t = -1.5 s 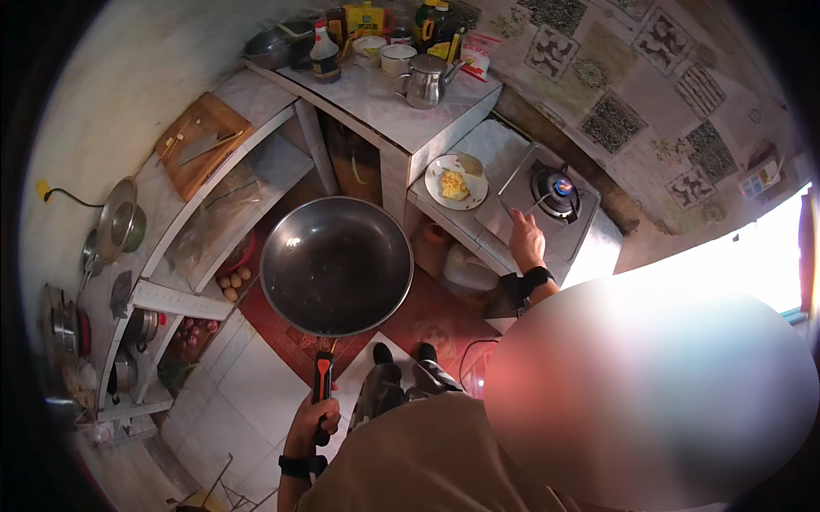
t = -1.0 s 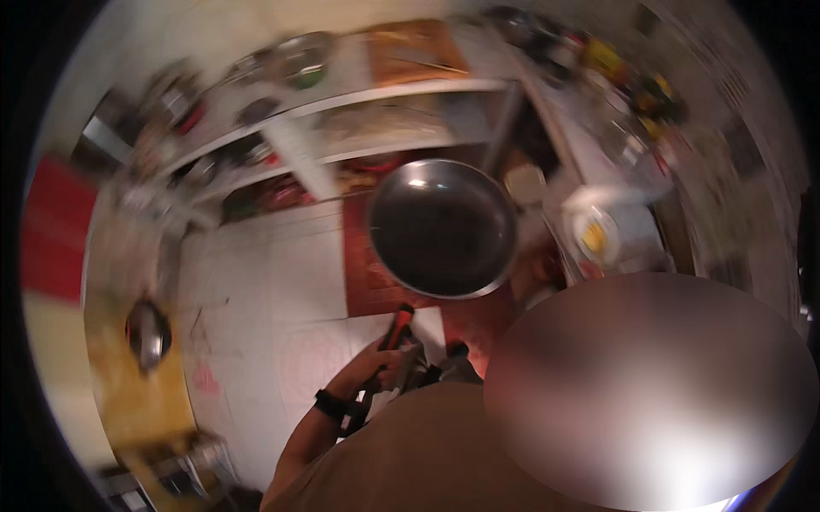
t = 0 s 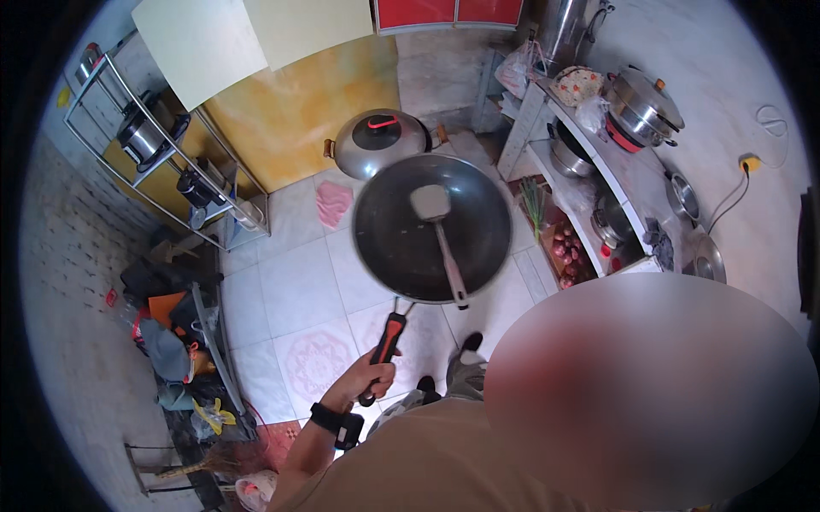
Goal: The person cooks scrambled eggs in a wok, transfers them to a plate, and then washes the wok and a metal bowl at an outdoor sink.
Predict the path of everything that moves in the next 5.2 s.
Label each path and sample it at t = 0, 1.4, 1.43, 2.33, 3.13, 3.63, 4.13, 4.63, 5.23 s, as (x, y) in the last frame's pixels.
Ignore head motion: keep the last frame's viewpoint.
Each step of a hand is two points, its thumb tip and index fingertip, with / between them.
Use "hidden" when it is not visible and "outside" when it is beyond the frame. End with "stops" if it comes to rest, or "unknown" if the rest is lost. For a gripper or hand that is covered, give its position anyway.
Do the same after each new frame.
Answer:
dark wok with red and black handle: (432, 230) (473, 183) (480, 187) (549, 232) (635, 370) (637, 484) outside outside outside
metal spatula: (441, 236) (474, 195) (481, 199) (542, 243) (624, 376) (630, 486) outside outside outside
left hand: (392, 372)/(399, 357) (394, 258)/(402, 258) (399, 261)/(407, 260) (458, 283)/(457, 286) (545, 364)/(546, 366) (598, 461)/(594, 460) outside outside outside
right hand: (564, 306)/(566, 300) (562, 314)/(563, 315) (565, 320)/(566, 321) (589, 378)/(586, 378) (540, 511)/(535, 511) outside outside outside outside

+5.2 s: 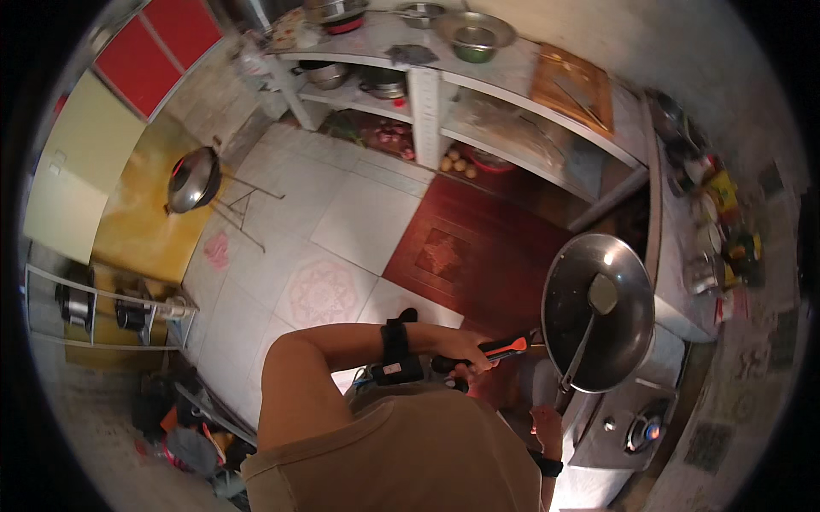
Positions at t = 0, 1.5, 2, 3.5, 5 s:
dark wok with red and black handle: (598, 312) (710, 435) (708, 444) stops
metal spatula: (588, 330) (701, 438) (699, 449) stops
left hand: (490, 369)/(491, 370) (668, 436)/(667, 437) (677, 444)/(673, 446) (672, 275)/(677, 271) (629, 300)/(637, 302)
right hand: (533, 410)/(533, 412) (611, 492)/(607, 493) (604, 498)/(600, 499) (616, 396)/(609, 403) (641, 445)/(646, 443)

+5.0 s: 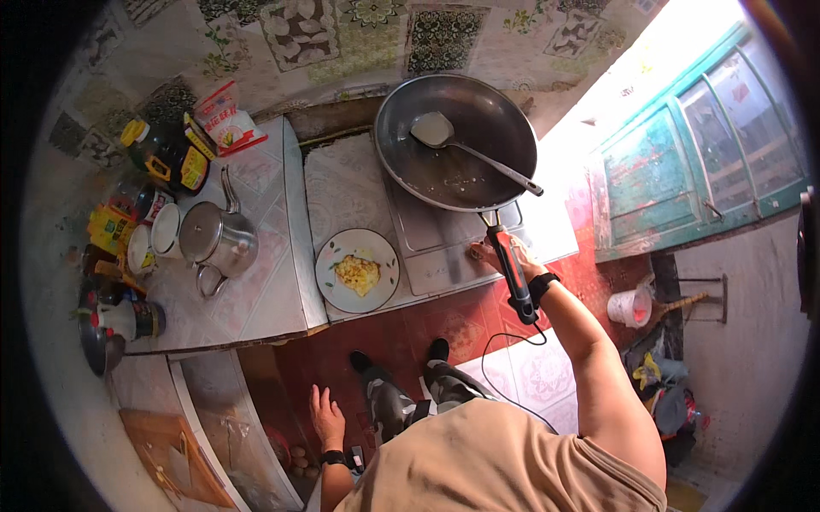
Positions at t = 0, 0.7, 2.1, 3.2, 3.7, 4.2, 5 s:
left hand: (333, 405)/(326, 390) (351, 413)/(340, 399) unknown
right hand: (486, 257)/(481, 247) (468, 245)/(483, 250) (312, 441)/(312, 425) outside outside outside (197, 491)/(202, 486)

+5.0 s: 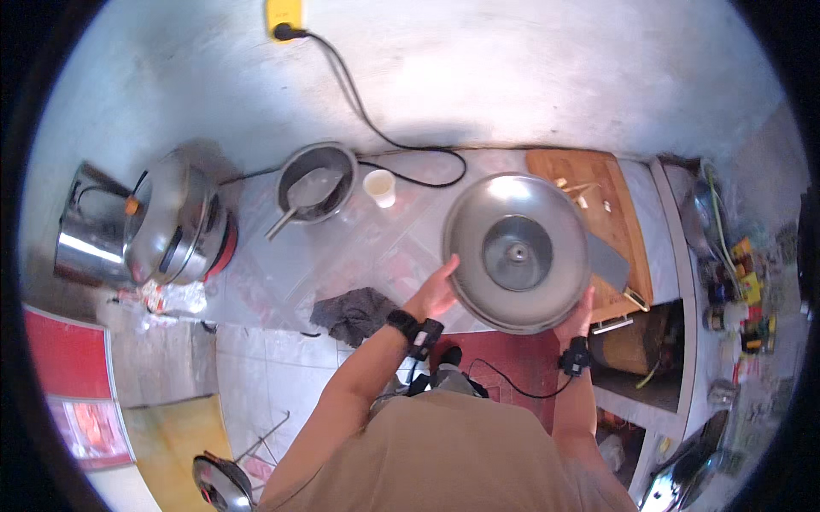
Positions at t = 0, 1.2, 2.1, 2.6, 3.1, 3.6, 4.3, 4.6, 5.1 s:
steel mixing bowl: (316, 182) (302, 199) (662, 287) (629, 253) (626, 244) (624, 243) (641, 275) (641, 332) outside
metal scoop: (310, 191) (295, 207) (654, 291) (623, 262) (637, 259) (636, 253) (640, 284) (634, 338) outside
left hand: (452, 254)/(476, 260) (301, 245)/(301, 242) (612, 306)/(616, 300) (608, 283)/(606, 280) (605, 284)/(595, 273) (608, 267)/(599, 260) (606, 299)/(606, 296) (598, 334)/(601, 331) (597, 487)/(598, 488)
right hand: (594, 288)/(569, 274) (435, 349)/(429, 341) (669, 325)/(659, 313) (625, 309)/(621, 302) (595, 287)/(597, 281) (639, 290)/(641, 278) (642, 340)/(639, 333) (622, 404)/(619, 397) outside

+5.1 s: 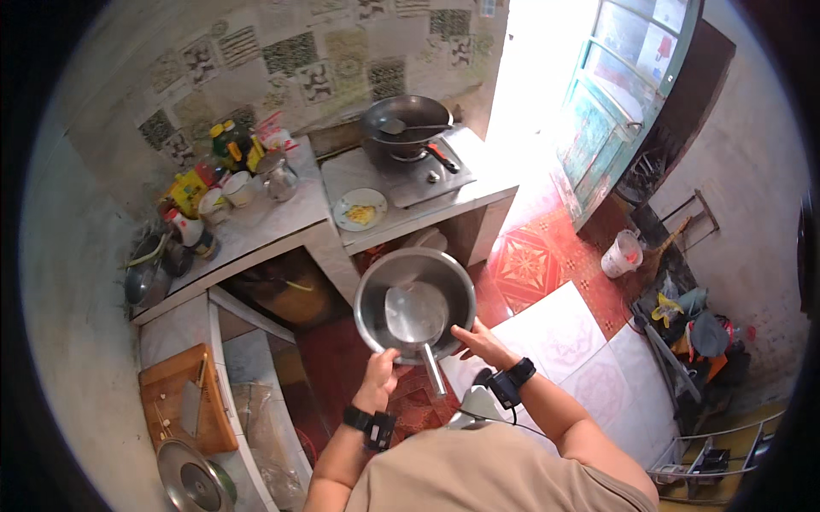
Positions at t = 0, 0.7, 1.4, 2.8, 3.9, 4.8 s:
steel mixing bowl: (415, 305) (547, 190) (563, 128) (459, 53) (351, 59) (272, 79)
metal scoop: (416, 316) (546, 196) (564, 132) (466, 49) (354, 51) (274, 79)
left hand: (396, 351)/(402, 344) (533, 216)/(533, 216) (556, 144)/(556, 146) (464, 61)/(463, 61) (360, 61)/(359, 62) (283, 77)/(281, 80)
right hand: (454, 326)/(454, 320) (576, 205)/(571, 211) (584, 138)/(583, 144) (484, 54)/(484, 53) (369, 45)/(368, 50) (284, 57)/(285, 58)

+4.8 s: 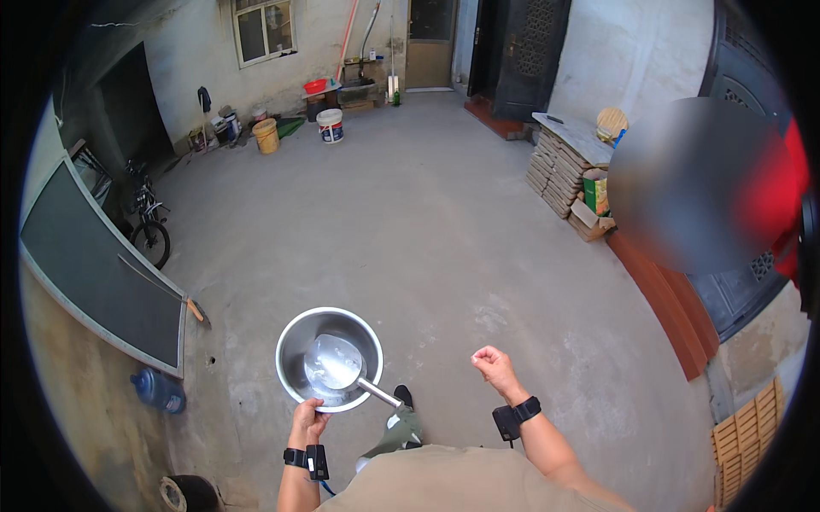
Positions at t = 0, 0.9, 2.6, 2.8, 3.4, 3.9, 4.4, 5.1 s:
steel mixing bowl: (329, 358) (409, 122) (385, 67) (381, 62) (364, 68) (363, 83) stops
metal scoop: (334, 365) (409, 155) (384, 81) (378, 75) (356, 77) (356, 89) (364, 91) (368, 85)
left hand: (321, 400)/(323, 392) (389, 165)/(391, 167) (381, 84)/(381, 87) (376, 77)/(377, 80) (356, 78)/(356, 80) (355, 89)/(356, 91) (364, 90)/(364, 92) (367, 85)/(367, 87)
right hand: (472, 361)/(475, 364) (436, 141)/(436, 151) (397, 82)/(396, 85) (392, 76)/(391, 79) (372, 81)/(373, 84) (372, 98)/(374, 100) (377, 94)/(379, 97) (369, 77)/(369, 76)

